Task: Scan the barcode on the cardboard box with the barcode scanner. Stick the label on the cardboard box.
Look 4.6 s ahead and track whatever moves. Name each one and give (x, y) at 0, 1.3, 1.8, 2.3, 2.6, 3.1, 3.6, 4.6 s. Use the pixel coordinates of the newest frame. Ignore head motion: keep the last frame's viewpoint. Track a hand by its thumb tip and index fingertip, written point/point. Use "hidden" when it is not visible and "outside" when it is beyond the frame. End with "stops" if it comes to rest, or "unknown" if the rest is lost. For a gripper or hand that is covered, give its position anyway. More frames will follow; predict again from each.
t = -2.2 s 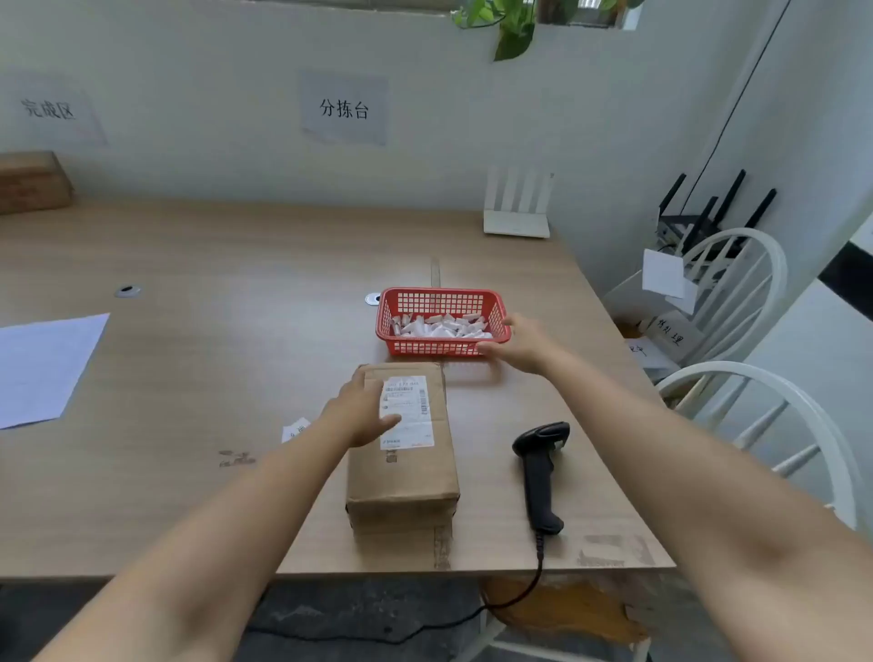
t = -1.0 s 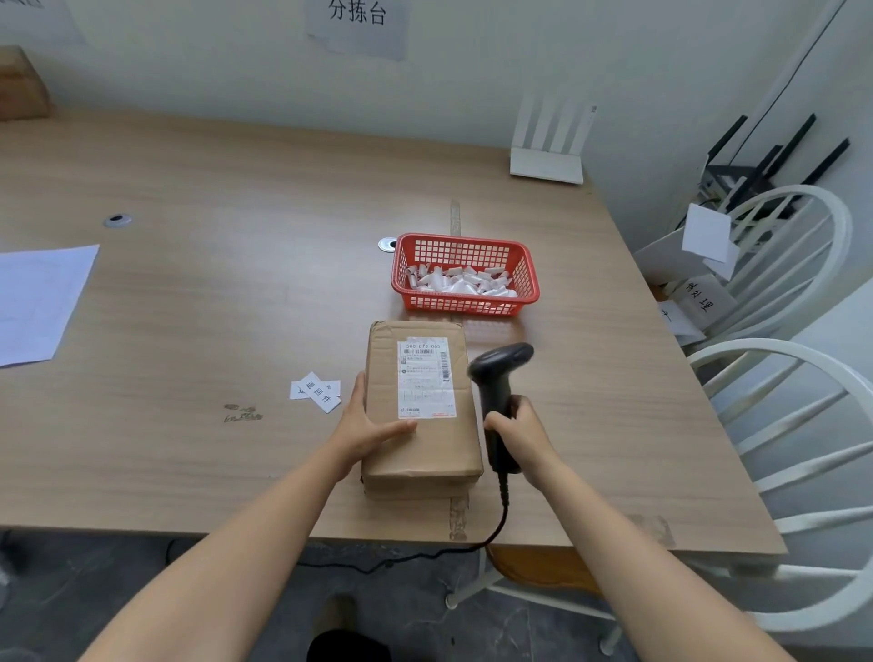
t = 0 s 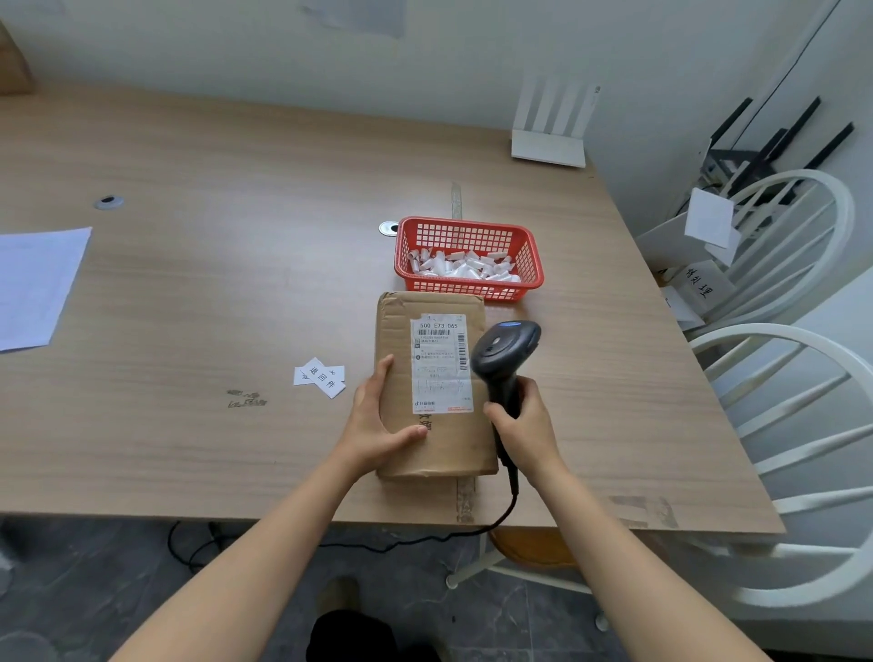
brown cardboard box: (435, 385) (436, 384) (454, 390) (469, 382) (465, 375) stops
black barcode scanner: (503, 382) (492, 410) (533, 398) (570, 411) (560, 420) (543, 405) stops
left hand: (427, 428)/(392, 353) (430, 424)/(395, 352) (448, 417)/(407, 351) (461, 401)/(428, 345) (433, 398)/(417, 357) (326, 377)/(316, 366) (316, 384)/(310, 355) (305, 363)/(312, 364)
right hand: (484, 400)/(498, 383) (467, 395)/(464, 407) (504, 381)/(506, 386) (547, 413)/(578, 408) (533, 422)/(574, 418) (381, 343)/(378, 343) (324, 389)/(351, 381) (337, 381)/(341, 381)

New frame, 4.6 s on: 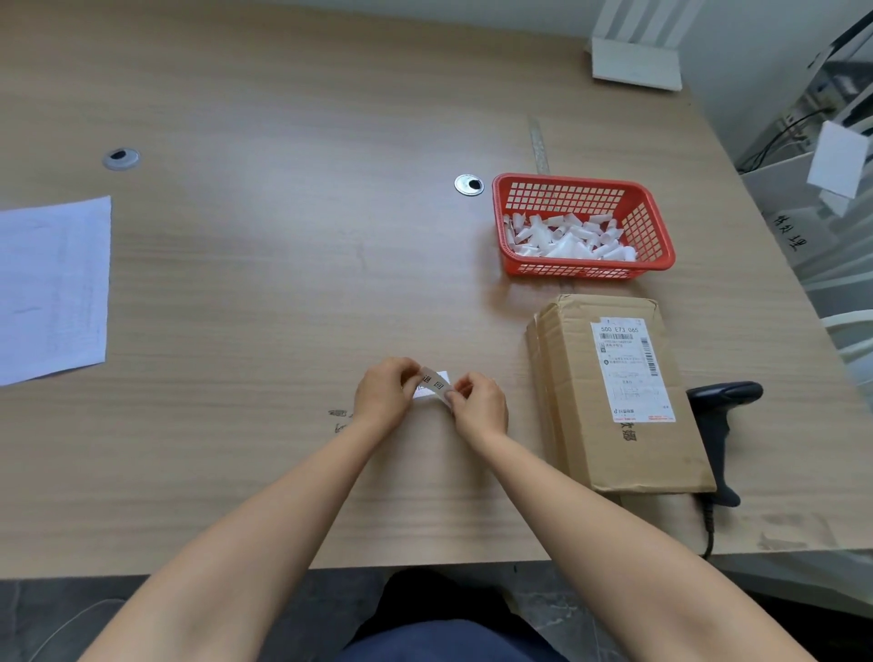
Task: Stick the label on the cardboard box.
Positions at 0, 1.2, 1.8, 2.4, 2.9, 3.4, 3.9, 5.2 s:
small white label with Chinese characters: (435, 384) (498, 313) (494, 314) (494, 316) (494, 320) (508, 318) (672, 264) (689, 245)
left hand: (414, 375)/(418, 373) (495, 319)/(509, 317) (500, 318)/(519, 334) (500, 315)/(510, 335) (496, 323)/(517, 342) (497, 324)/(521, 338) (523, 287)/(545, 295) (550, 195)/(545, 203)
right hand: (449, 392)/(453, 391) (505, 319)/(503, 302) (506, 326)/(504, 307) (504, 322)/(505, 311) (506, 322)/(511, 334) (526, 309)/(517, 327) (729, 261)/(716, 270) (725, 238)/(720, 241)

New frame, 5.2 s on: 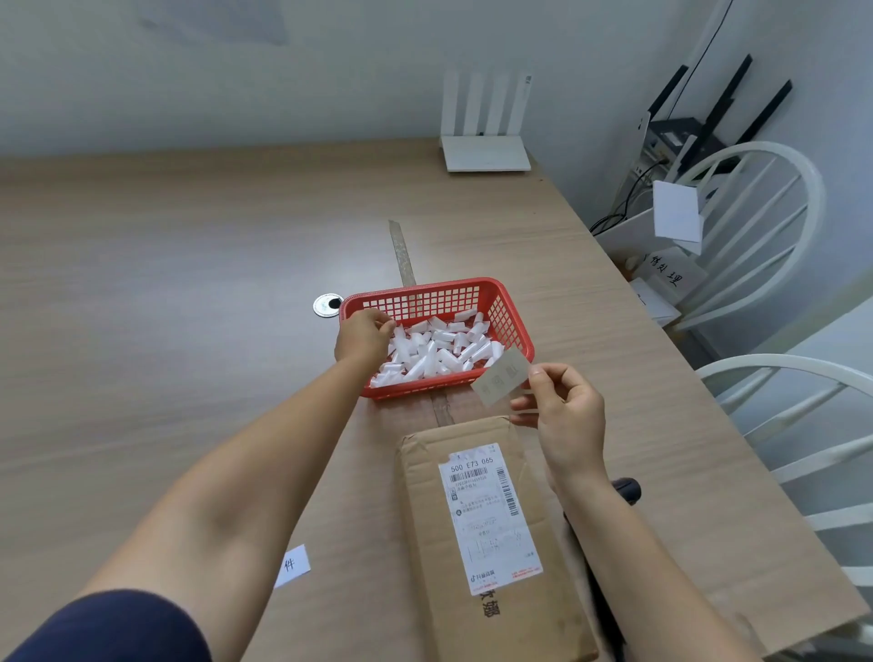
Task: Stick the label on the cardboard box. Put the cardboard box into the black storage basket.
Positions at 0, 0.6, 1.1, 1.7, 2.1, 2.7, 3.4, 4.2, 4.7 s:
brown cardboard box: (491, 543) (491, 543) (491, 543) (491, 543) (491, 543) (492, 550) (563, 604) outside outside
small white label with Chinese characters: (501, 377) (481, 367) (474, 413) (451, 433) (454, 432) (458, 439) (583, 461) outside outside
left hand: (390, 318)/(391, 324) (455, 383)/(456, 382) (446, 416)/(448, 422) (441, 428)/(432, 418) (409, 440)/(383, 417) (478, 605)/(426, 500) outside/(506, 512) outside outside
right hand: (533, 365)/(524, 373) (482, 399)/(483, 398) (487, 409)/(500, 388) (474, 425)/(485, 428) (511, 430)/(513, 421) (512, 594)/(511, 489) outside/(622, 551) outside outside

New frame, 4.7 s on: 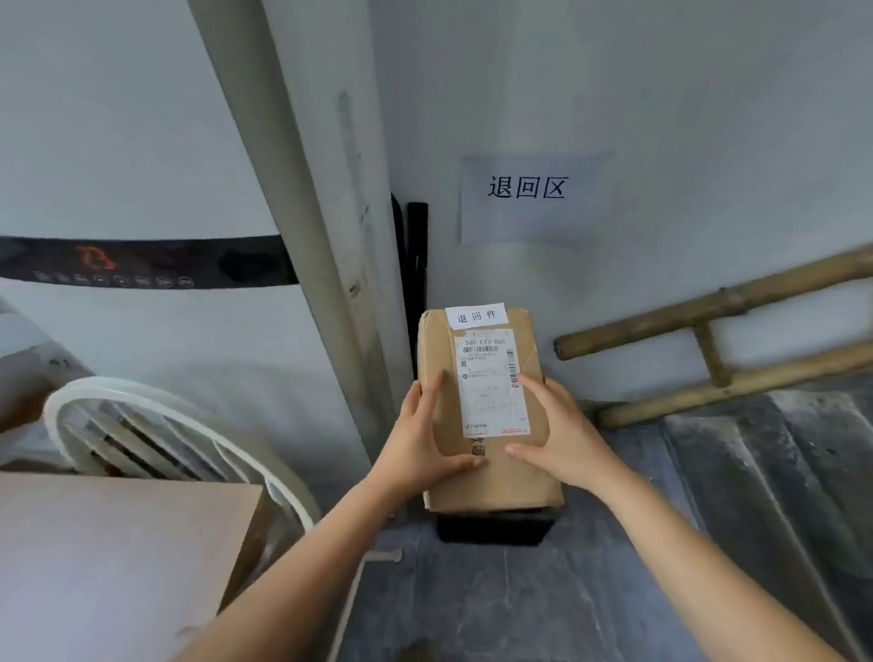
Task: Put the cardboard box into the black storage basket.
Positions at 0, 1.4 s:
brown cardboard box: (487, 410) (493, 472)
small white label with Chinese characters: (476, 315) (487, 438)
left hand: (486, 457)/(435, 363) (489, 473)/(481, 446)
right hand: (502, 447)/(515, 371) (497, 471)/(502, 452)

